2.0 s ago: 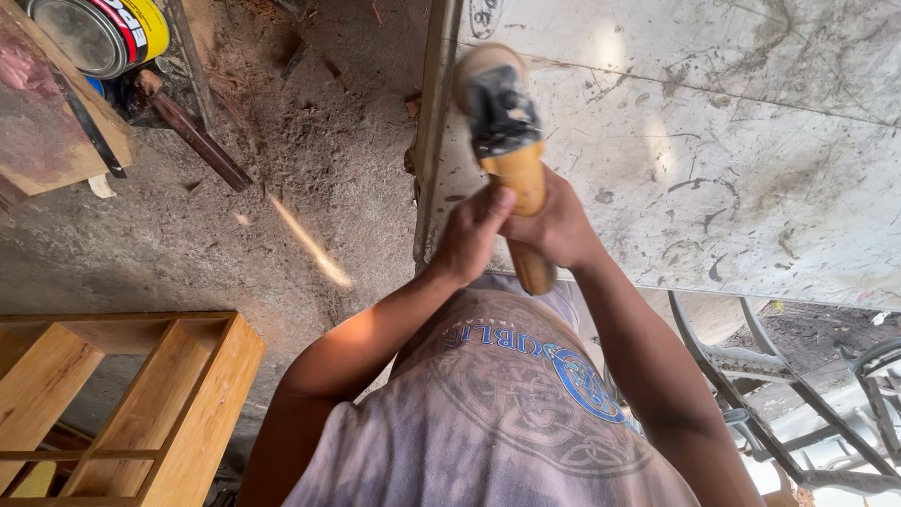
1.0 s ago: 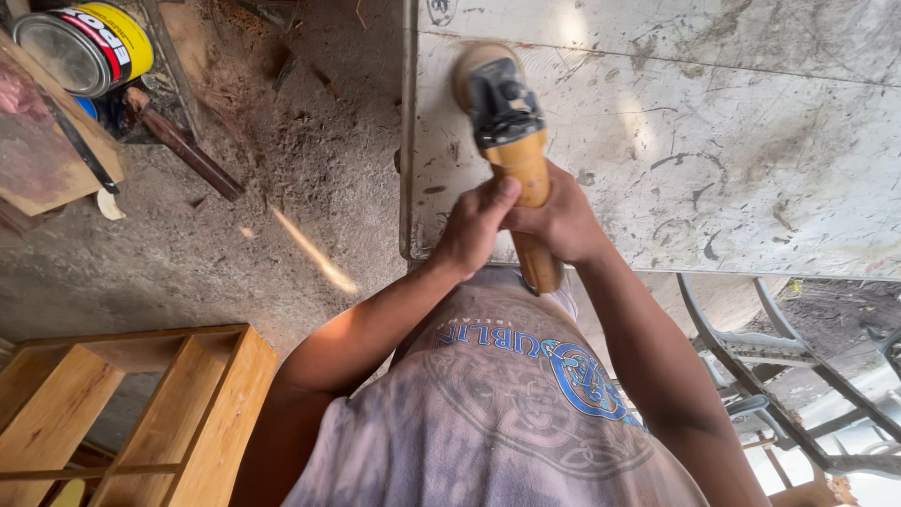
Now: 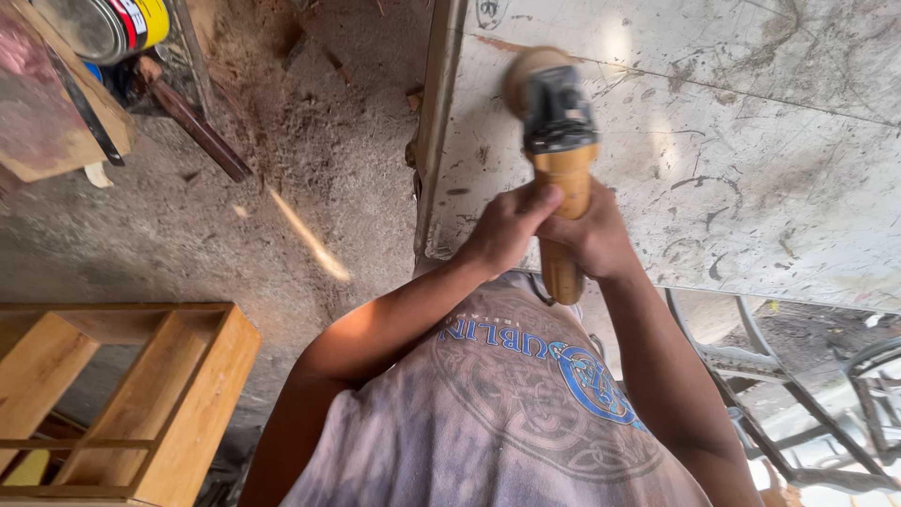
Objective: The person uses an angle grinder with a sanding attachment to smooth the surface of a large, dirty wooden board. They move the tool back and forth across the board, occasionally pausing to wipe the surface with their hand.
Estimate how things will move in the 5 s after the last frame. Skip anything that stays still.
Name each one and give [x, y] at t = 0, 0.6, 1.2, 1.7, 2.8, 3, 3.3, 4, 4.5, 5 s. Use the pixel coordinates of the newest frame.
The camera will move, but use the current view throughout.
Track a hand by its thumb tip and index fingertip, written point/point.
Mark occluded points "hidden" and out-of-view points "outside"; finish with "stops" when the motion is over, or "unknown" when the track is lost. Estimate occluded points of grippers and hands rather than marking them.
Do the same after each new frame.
yellow angle grinder with sanding disc: [562, 168] [542, 157] [516, 161] [535, 170] [703, 192] [633, 165] [667, 175] [725, 185] [685, 166] [788, 182]
left hand: [554, 188]/[571, 183] [536, 183]/[554, 180] [509, 188]/[531, 177] [530, 191]/[547, 182] [701, 222]/[677, 217] [636, 191]/[629, 194] [668, 202]/[660, 202] [719, 215]/[692, 212] [685, 195]/[670, 200] [780, 210]/[737, 217]
right hand: [536, 226]/[540, 190] [526, 220]/[531, 175] [506, 224]/[508, 173] [515, 225]/[520, 180] [670, 240]/[667, 205] [609, 222]/[615, 178] [633, 224]/[641, 190] [685, 228]/[687, 197] [651, 217]/[661, 183] [738, 218]/[733, 199]

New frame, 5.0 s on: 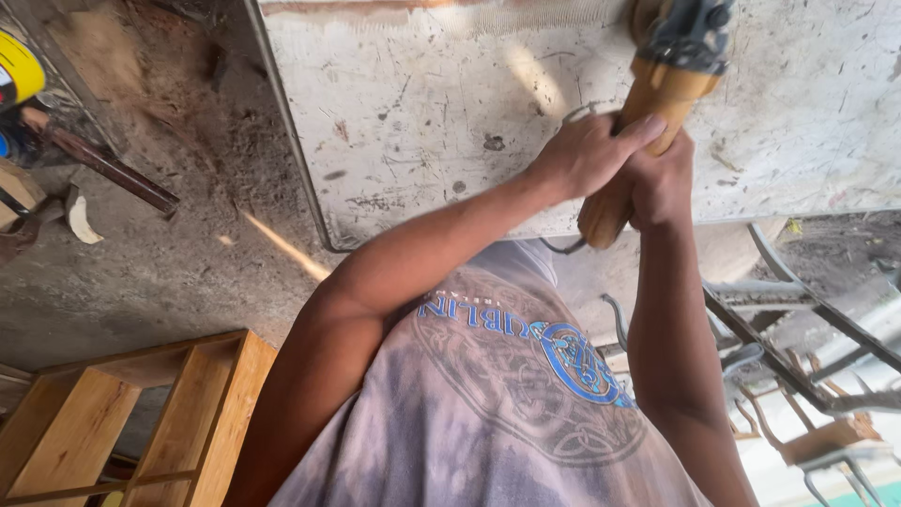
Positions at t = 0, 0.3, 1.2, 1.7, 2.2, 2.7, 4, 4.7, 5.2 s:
yellow angle grinder with sanding disc: [667, 87] [494, 107] [580, 101] [600, 103] [573, 118] [678, 97] [429, 102] [356, 74] [449, 75]
left hand: [660, 121]/[639, 140] [494, 143]/[508, 142] [565, 141]/[568, 142] [594, 135]/[588, 145] [565, 149]/[558, 154] [668, 134]/[639, 151] [419, 145]/[447, 126] [352, 123]/[406, 119] [439, 117]/[479, 119]
right hand: [617, 141]/[616, 121] [482, 174]/[483, 132] [542, 162]/[545, 138] [564, 161]/[570, 129] [546, 176]/[540, 145] [641, 152]/[636, 130] [419, 172]/[423, 131] [345, 155]/[358, 116] [421, 147]/[436, 110]

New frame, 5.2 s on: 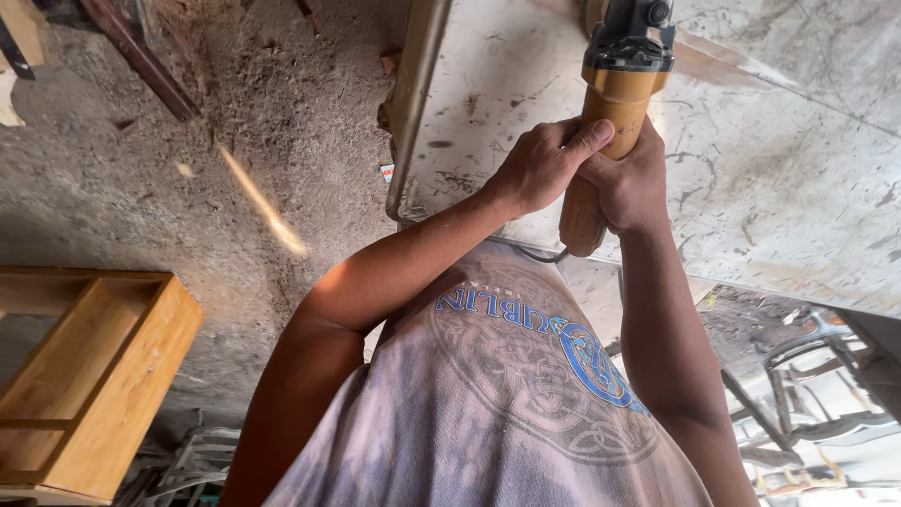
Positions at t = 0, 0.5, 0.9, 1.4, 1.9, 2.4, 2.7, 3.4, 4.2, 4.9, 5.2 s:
yellow angle grinder with sanding disc: [621, 90] [691, 142] [509, 92] [643, 141] [554, 87] [551, 71] [600, 91] [557, 104] [565, 108] [652, 126] [578, 120]
left hand: [605, 125]/[609, 137] [675, 177]/[651, 175] [508, 127]/[515, 135] [635, 170]/[622, 169] [540, 125]/[549, 118] [535, 116]/[548, 121] [585, 130]/[585, 135] [546, 145]/[537, 144] [559, 142]/[557, 138] [642, 159]/[618, 161] [573, 150]/[570, 152]
right hand: [571, 147]/[589, 117] [645, 187]/[641, 160] [492, 163]/[499, 110] [606, 188]/[611, 160] [523, 152]/[531, 114] [511, 144]/[525, 107] [557, 153]/[570, 121] [526, 166]/[529, 132] [533, 165]/[537, 127] [611, 174]/[610, 147] [550, 176]/[557, 134]

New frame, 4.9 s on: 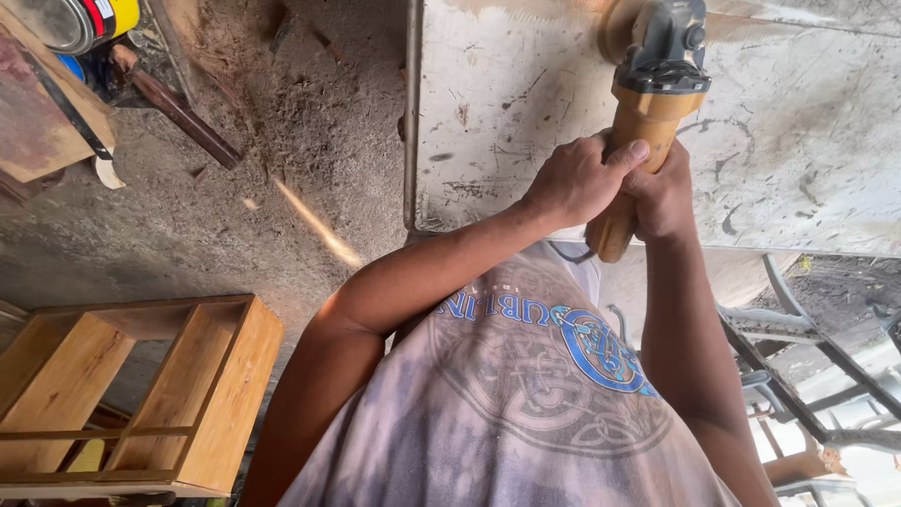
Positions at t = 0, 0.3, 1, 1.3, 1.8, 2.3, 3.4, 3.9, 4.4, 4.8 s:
yellow angle grinder with sanding disc: [653, 110] [569, 117] [891, 149] [804, 150] [862, 148] [831, 156] [833, 151] outside outside [840, 137]
left hand: [644, 147]/[627, 149] [566, 149]/[570, 148] [863, 184]/[798, 197] [799, 182]/[759, 192] [865, 180]/[798, 196] [836, 185]/[779, 193] [838, 183]/[801, 190] outside/[853, 207] outside/[841, 182] [847, 169]/[777, 184]
right hand: [612, 167]/[611, 138] [545, 179]/[550, 134] [840, 197]/[830, 174] [777, 203]/[774, 172] [839, 195]/[830, 167] [814, 201]/[807, 165] [814, 208]/[810, 171] outside [891, 184]/[883, 160] [802, 187]/[800, 157]

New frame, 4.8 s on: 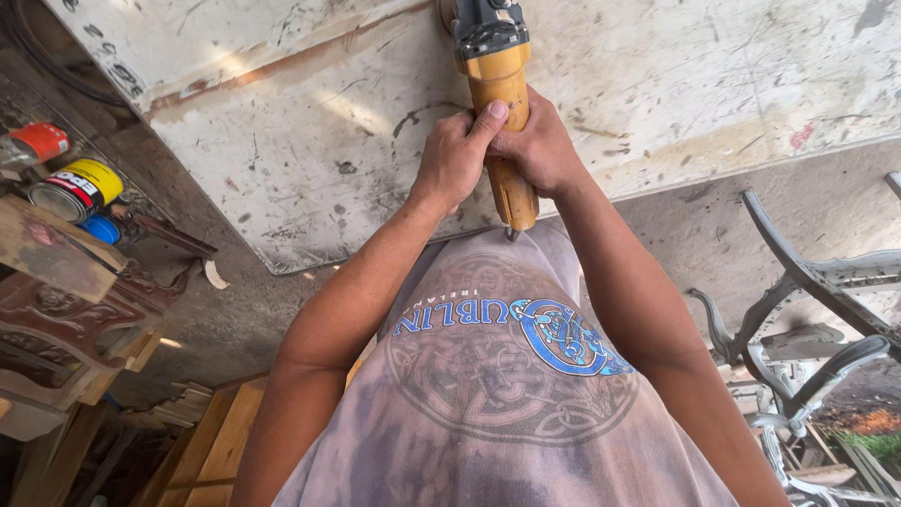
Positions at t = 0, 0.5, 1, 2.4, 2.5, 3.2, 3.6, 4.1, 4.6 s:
yellow angle grinder with sanding disc: [496, 73] [389, 123] [630, 16] [638, 14] [576, 28] [334, 128] [545, 62] [395, 124] [506, 85]
left hand: [499, 103]/[499, 135] [395, 149]/[422, 153] [632, 51]/[590, 102] [632, 53]/[595, 106] [577, 66]/[555, 110] [339, 154]/[372, 145] [553, 100]/[566, 131] [390, 152]/[434, 146] [505, 120]/[529, 143]
right hand: [480, 136]/[485, 105] [391, 182]/[395, 142] [599, 79]/[600, 62] [597, 77]/[593, 65] [551, 89]/[548, 74] [347, 181]/[355, 147] [525, 129]/[527, 108] [407, 183]/[406, 143] [490, 151]/[493, 120]

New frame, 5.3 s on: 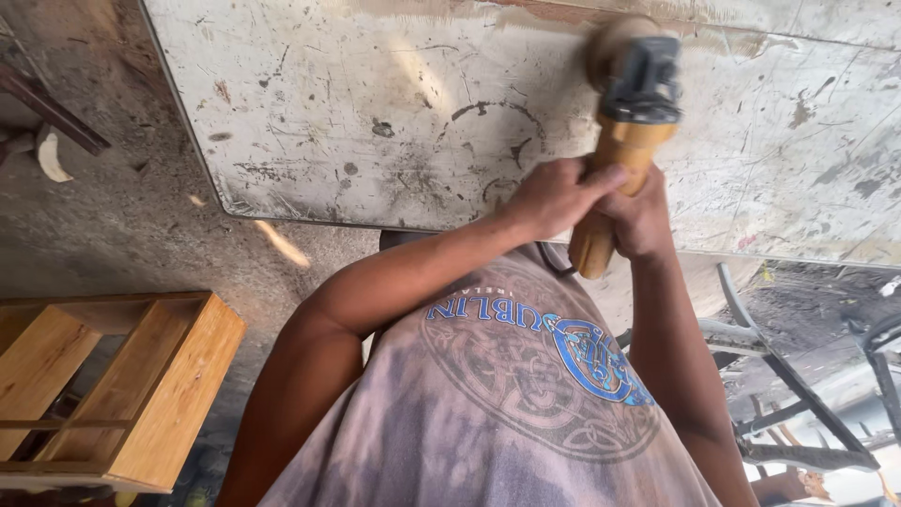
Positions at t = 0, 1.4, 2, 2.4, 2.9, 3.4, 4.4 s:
yellow angle grinder with sanding disc: [632, 138] [715, 135] [741, 137] [553, 109] [578, 116] [420, 97] [876, 158]
left hand: [621, 171]/[606, 176] [700, 168]/[646, 195] [736, 166]/[685, 184] [551, 142]/[543, 153] [576, 152]/[555, 179] [419, 129]/[443, 131] [865, 191]/[794, 207]
right hand: [590, 190]/[589, 158] [677, 177]/[672, 154] [701, 178]/[699, 152] [531, 166]/[531, 128] [551, 173]/[551, 145] [423, 163]/[427, 115] [833, 204]/[824, 179]

